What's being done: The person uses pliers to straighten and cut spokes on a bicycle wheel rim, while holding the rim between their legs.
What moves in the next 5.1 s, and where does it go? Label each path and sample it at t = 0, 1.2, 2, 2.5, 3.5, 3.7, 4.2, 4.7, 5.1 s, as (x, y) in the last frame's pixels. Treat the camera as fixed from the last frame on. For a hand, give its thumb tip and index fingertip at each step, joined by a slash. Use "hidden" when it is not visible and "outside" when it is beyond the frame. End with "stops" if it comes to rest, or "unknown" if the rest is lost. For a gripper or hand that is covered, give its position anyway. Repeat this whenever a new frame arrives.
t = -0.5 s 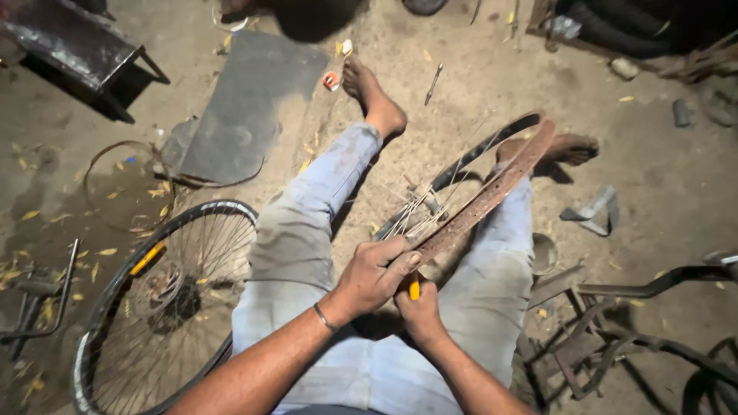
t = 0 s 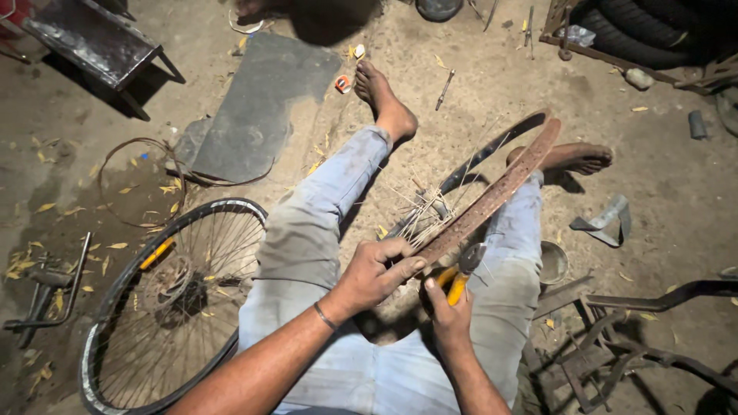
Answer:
rusty bicycle wheel rim with spokes: (473, 207) (472, 203) (462, 198) (447, 210) (462, 195) (465, 187) (484, 192) (469, 204) (496, 192)
yellow-handled pliers: (459, 274) (388, 297) (456, 339) (621, 323) (568, 262) (500, 295) (515, 267) (423, 276) (417, 290)
left hand: (420, 262)/(409, 267) (410, 256)/(405, 272) (404, 265)/(397, 250) (402, 270)/(390, 272) (439, 187)/(430, 195) (441, 188)/(435, 191) (437, 219)/(431, 225) (427, 232)/(416, 232) (427, 249)/(418, 251)
right hand: (430, 282)/(428, 280) (403, 289)/(414, 270) (475, 300)/(491, 292) (587, 304)/(583, 316) (533, 275)/(532, 266) (472, 315)/(475, 297) (498, 275)/(501, 278) (429, 294)/(413, 280) (413, 297)/(396, 295)

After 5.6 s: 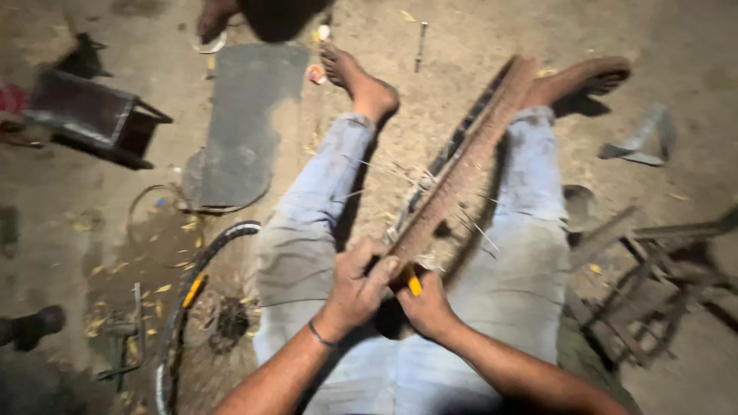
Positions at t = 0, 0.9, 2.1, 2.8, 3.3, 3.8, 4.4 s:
rusty bicycle wheel rim with spokes: (452, 167) (441, 190) (423, 195) (444, 195) (443, 197) (451, 196) (437, 189)
yellow-handled pliers: (413, 280) (465, 246) (420, 280) (425, 276) (455, 242) (451, 322) (637, 261)
left hand: (392, 257)/(385, 261) (399, 261)/(396, 265) (383, 252)/(377, 249) (400, 261)/(382, 244) (393, 258)/(399, 248) (438, 309)/(437, 299) (409, 272)/(387, 228)
right hand: (398, 285)/(396, 282) (436, 266)/(437, 270) (434, 296)/(412, 272) (436, 300)/(424, 279) (437, 288)/(444, 248) (442, 320)/(463, 291) (611, 243)/(646, 233)

